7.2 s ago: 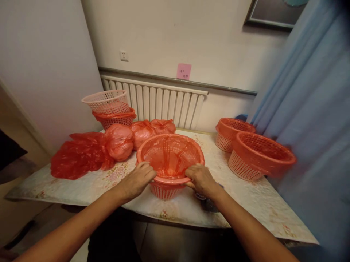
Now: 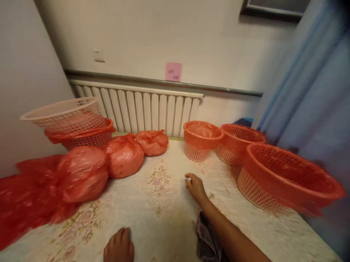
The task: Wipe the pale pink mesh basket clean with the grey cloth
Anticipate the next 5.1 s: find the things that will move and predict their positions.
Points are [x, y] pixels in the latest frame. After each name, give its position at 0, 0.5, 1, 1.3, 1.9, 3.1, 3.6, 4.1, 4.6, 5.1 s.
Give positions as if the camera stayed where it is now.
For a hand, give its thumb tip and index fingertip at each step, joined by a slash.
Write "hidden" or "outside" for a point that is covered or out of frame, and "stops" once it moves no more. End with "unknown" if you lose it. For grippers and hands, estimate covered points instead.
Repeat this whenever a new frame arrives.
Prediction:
pale pink mesh basket: [68, 118] [68, 118] [68, 118] [68, 118] [68, 118] [67, 119] [61, 111] [31, 77] [103, 148] [167, 237]
tied full red plastic bag: [77, 124] [77, 124] [77, 124] [77, 124] [77, 124] [77, 124] [72, 118] [46, 92] [108, 153] [167, 224]
left hand: [125, 242]/[129, 229] [126, 248]/[130, 236] [87, 222]/[90, 212] [50, 194]/[44, 191] [48, 183]/[46, 181] [65, 127]/[63, 124] [56, 116]/[54, 115] [9, 87]/outside [59, 163]/[39, 173] outside
right hand: [189, 180]/[185, 177] [161, 246]/[155, 236] stops

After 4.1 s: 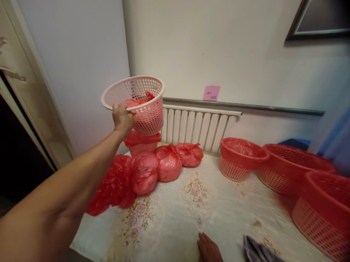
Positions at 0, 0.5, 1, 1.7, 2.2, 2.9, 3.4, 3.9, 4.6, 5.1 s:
pale pink mesh basket: [138, 105] [179, 154] [237, 239] [254, 257] [258, 257] [253, 252] [255, 259] [253, 261] outside [254, 260]
tied full red plastic bag: [141, 113] [179, 158] [231, 230] outside [225, 244] [220, 239] [233, 241] [220, 147] [168, 180] [173, 202]
left hand: [134, 112]/[129, 112] [164, 158]/[160, 163] [212, 251]/outside outside/[257, 249] [252, 244]/[258, 220] [237, 244]/[242, 226] [237, 207]/[240, 197] [185, 127]/[175, 117] [155, 168]/[151, 157] [171, 185]/[175, 177]

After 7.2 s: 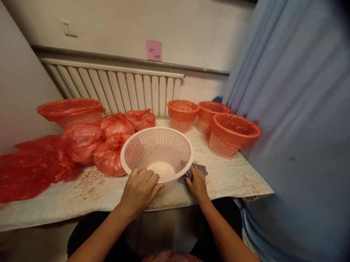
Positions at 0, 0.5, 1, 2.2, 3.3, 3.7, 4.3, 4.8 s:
grey cloth: [194, 173] [201, 174] [172, 170] [166, 175] [155, 179] [170, 171] [159, 175] [183, 162]
left hand: [162, 182]/[156, 185] [164, 183]/[166, 179] [161, 184]/[162, 189] [148, 181]/[147, 183] [145, 172]/[145, 181] [145, 165]/[144, 174] [151, 169]/[150, 178] [150, 158]/[148, 166]
right hand: [189, 178]/[191, 167] [206, 168]/[205, 162] [177, 194]/[166, 175] [171, 179]/[173, 178] [154, 190]/[157, 183] [177, 178]/[177, 177] [158, 186]/[160, 185] [188, 170]/[183, 163]

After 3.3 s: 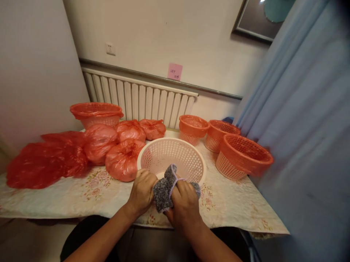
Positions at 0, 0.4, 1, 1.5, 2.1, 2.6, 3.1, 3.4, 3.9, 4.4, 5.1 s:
pale pink mesh basket: [171, 167] [171, 167] [175, 166] [177, 166] [179, 164] [180, 164] [181, 164] [182, 165] [183, 165] [184, 166] [188, 165]
grey cloth: [168, 189] [182, 181] [173, 185] [196, 175] [182, 181] [192, 178] [184, 186] [189, 182] [192, 182] [205, 178] [199, 185]
left hand: [158, 181]/[157, 190] [159, 173]/[156, 183] [164, 178]/[162, 188] [164, 167]/[160, 175] [170, 173]/[167, 182] [171, 172]/[167, 180] [171, 175]/[168, 184] [171, 172]/[168, 180] [173, 171]/[169, 179] [175, 168]/[172, 176] [178, 175]/[175, 183]
right hand: [164, 200]/[169, 194] [189, 193]/[188, 192] [169, 197]/[171, 197] [199, 186]/[194, 178] [181, 191]/[177, 182] [195, 189]/[191, 184] [185, 195]/[182, 192] [190, 192]/[188, 190] [190, 190]/[188, 185] [204, 188]/[200, 179] [192, 194]/[191, 191]

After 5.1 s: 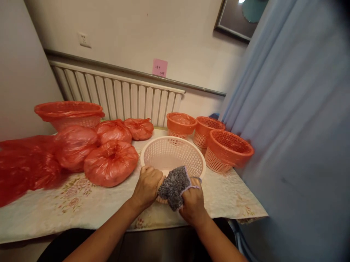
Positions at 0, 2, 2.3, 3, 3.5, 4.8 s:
grey cloth: [177, 187] hidden [196, 176] [199, 172] [183, 179] [207, 160]
left hand: [163, 176]/[160, 185] [166, 170]/[163, 177] [165, 169]/[162, 176] [171, 171]/[168, 179] [167, 174]/[166, 181] [158, 190]/[149, 186]

